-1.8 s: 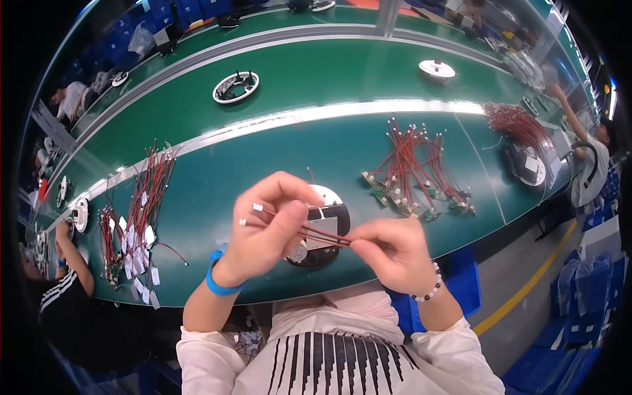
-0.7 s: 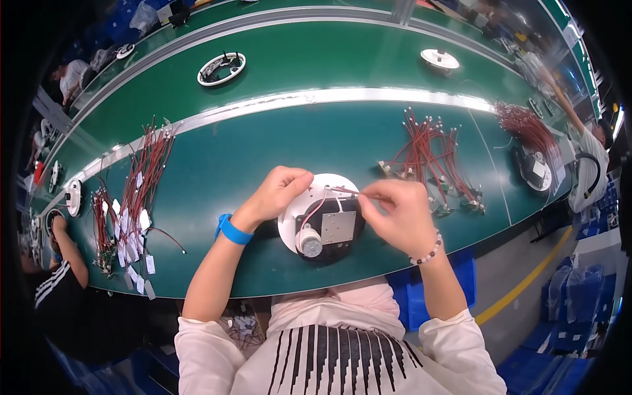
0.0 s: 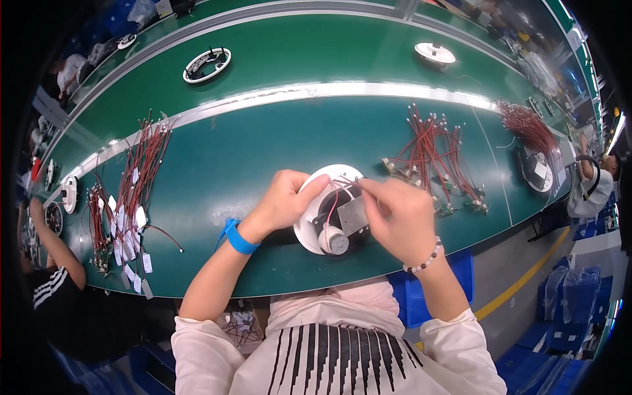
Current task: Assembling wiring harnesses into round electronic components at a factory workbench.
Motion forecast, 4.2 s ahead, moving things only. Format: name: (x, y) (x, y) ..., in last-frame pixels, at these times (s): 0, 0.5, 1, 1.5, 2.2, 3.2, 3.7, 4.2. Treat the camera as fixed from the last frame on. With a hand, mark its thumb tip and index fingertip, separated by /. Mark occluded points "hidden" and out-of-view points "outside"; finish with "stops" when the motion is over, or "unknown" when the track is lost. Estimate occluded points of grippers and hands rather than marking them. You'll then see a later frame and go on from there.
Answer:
pair of red wires with tag and circuit board: (357, 184) (356, 183) (344, 184) (340, 173) (341, 181) (337, 175) (335, 185) (332, 190)
left hand: (325, 178)/(323, 199) (321, 177)/(312, 196) (322, 180)/(311, 199) (306, 164)/(319, 180) (311, 167)/(315, 163) (312, 169)/(312, 168) (315, 176)/(328, 172) (317, 179)/(330, 174)
right hand: (372, 194)/(368, 185) (371, 197)/(365, 189) (357, 191)/(353, 186) (337, 174)/(335, 165) (353, 180)/(359, 182) (347, 173)/(352, 169) (344, 183)/(350, 180) (344, 187)/(348, 184)

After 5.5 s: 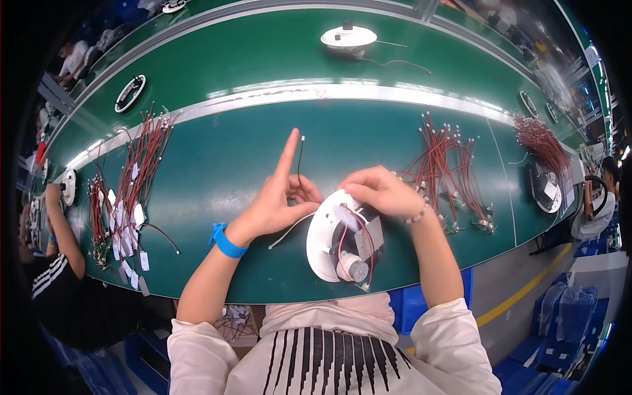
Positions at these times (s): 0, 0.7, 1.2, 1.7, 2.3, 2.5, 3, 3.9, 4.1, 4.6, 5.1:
round white motor assembly: (343, 238) (341, 237) (353, 245) (327, 234) (99, 151) (107, 156) stops
round white motor assembly: (349, 39) (349, 39) (349, 39) (349, 39) (349, 39) (349, 39) (277, 30) (319, 151) (320, 184) (314, 193) (309, 207)
pair of red wires with tag and circuit board: (336, 204) (304, 184) (298, 202) (322, 209) hidden hidden hidden hidden hidden hidden hidden
left hand: (318, 204)/(296, 134) (265, 167)/(265, 166) (252, 148)/(249, 136) (313, 219)/(313, 218) (115, 156)/(107, 158) (118, 160)/(114, 159) (248, 67)/(251, 56) (281, 156)/(290, 155) (289, 181)/(295, 182) (300, 186)/(306, 185) (303, 187)/(307, 187)

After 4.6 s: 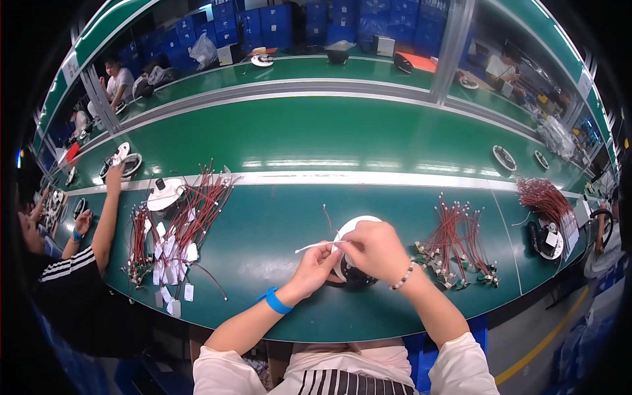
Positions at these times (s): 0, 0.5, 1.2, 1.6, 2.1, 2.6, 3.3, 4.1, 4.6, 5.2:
round white motor assembly: (359, 252) (358, 260) (356, 273) (356, 273) (356, 273) (356, 273) (356, 273) (356, 273) (358, 277) (355, 278)
red wire with white tag: hidden hidden hidden (210, 207) (218, 170) (190, 157) (372, 276) (348, 256) (388, 261) (388, 257)
left hand: (341, 251)/(344, 251) (343, 252)/(345, 253) (260, 209)/(255, 204) (225, 210)/(220, 204) (219, 170)/(219, 171) (190, 137)/(209, 135) (367, 310)/(376, 308) (319, 220)/(343, 188) (345, 248)/(351, 245) (340, 252)/(346, 248)
right hand: (347, 243)/(348, 240) (352, 236)/(348, 233) (418, 201)/(404, 198) (412, 203)/(396, 203) (414, 210)/(400, 210) (403, 211)/(387, 212) (373, 207)/(361, 230) (365, 261)/(357, 256) (394, 263)/(394, 259) (397, 258)/(398, 258)

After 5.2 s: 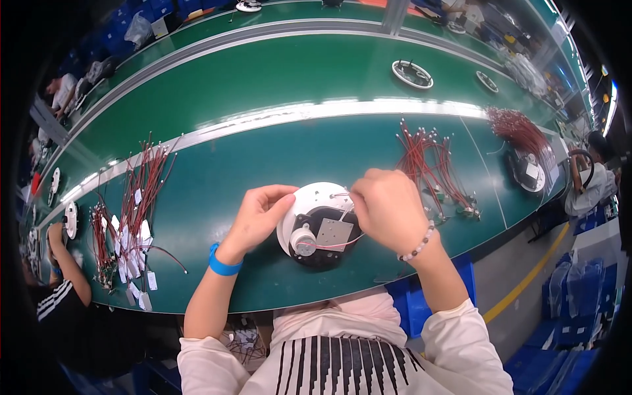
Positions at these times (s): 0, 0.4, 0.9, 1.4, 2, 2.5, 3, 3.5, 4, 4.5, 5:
red wire with white tag: (350, 196) hidden hidden hidden (344, 190) (344, 194) (361, 191) (382, 191) (368, 191) (367, 198) (361, 200)
left hand: (294, 197)/(301, 192) (289, 198)/(294, 197) (279, 193)/(285, 191) (302, 197)/(306, 194) (304, 202)/(309, 196) (331, 197)/(332, 177) (336, 198)/(336, 180) (336, 197)/(336, 185) (333, 196)/(335, 184) (332, 194)/(333, 181) (333, 191)/(336, 185)
right hand: (361, 196)/(362, 196) (334, 207)/(337, 204) (328, 201)/(324, 193) (351, 195)/(350, 192) (350, 191)/(346, 186) (357, 195)/(346, 190) (368, 195)/(361, 168) (395, 187)/(394, 192) (380, 190)/(387, 193) (366, 184)/(366, 185) (369, 196)/(365, 192)

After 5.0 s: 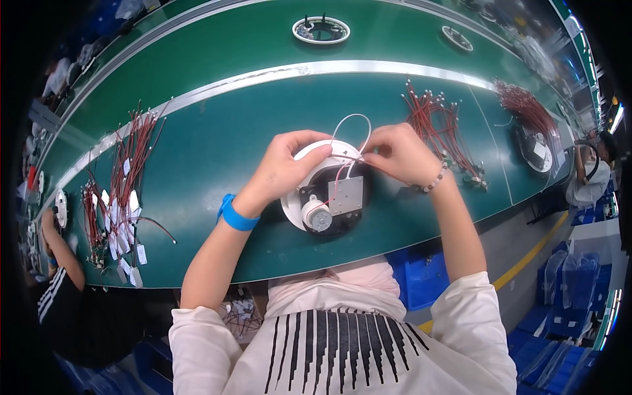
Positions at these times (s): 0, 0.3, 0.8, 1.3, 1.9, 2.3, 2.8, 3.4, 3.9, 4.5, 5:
red wire with white tag: (360, 160) (368, 157) (364, 156) (356, 160) (356, 169) (350, 166) (357, 164) (354, 173) (356, 172) (344, 176) (349, 173)
left hand: (330, 149)/(333, 143) (323, 138)/(335, 144) (321, 134)/(331, 152) (322, 134)/(331, 151) (321, 134)/(332, 153) (323, 134)/(334, 152) (324, 135)/(334, 151) (325, 135)/(335, 150) (328, 138)/(337, 153) (323, 135)/(335, 152) (312, 144)/(338, 143)
right hand: (369, 156)/(365, 152) (364, 151)/(357, 150) (351, 154)/(348, 154) (356, 158)/(350, 155) (353, 163)/(347, 163) (348, 156)/(342, 150) (349, 157)/(355, 151) (356, 158)/(349, 153) (354, 161)/(347, 154) (346, 155)/(340, 150) (342, 157)/(330, 150)

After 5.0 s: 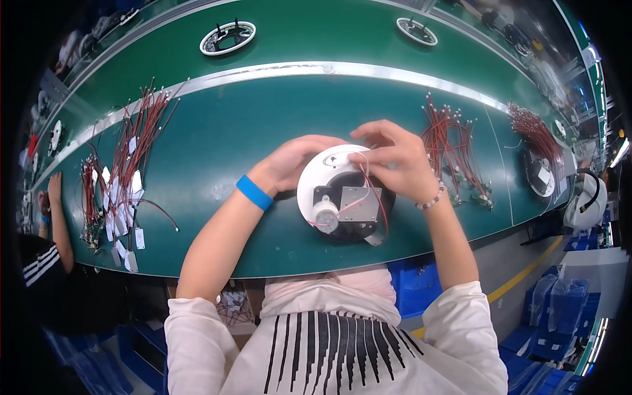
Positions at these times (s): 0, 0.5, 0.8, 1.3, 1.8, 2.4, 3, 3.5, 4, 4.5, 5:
red wire with white tag: (369, 180) (375, 187) (358, 171) (331, 143) (362, 178) stops
red wire with green circuit board: hidden hidden hidden hidden hidden hidden (429, 145) (429, 137) (475, 152) (401, 146) (396, 169)
left hand: (333, 144)/(358, 147) (341, 157)/(354, 147) (329, 148)/(334, 143) (268, 99)/(273, 88) (339, 147)/(334, 165) (340, 146)/(326, 165) (338, 145)/(326, 168) (339, 145)/(325, 168) (339, 145)/(328, 168) stops
right hand: (362, 161)/(352, 154) (360, 164)/(354, 157) (364, 165)/(359, 148) (363, 168)/(354, 154) (363, 161)/(358, 150) (365, 197)/(360, 173) (433, 145)/(446, 157) (434, 135)/(440, 145) (487, 142)/(466, 128) (414, 146)/(399, 146) (407, 171)/(406, 167)

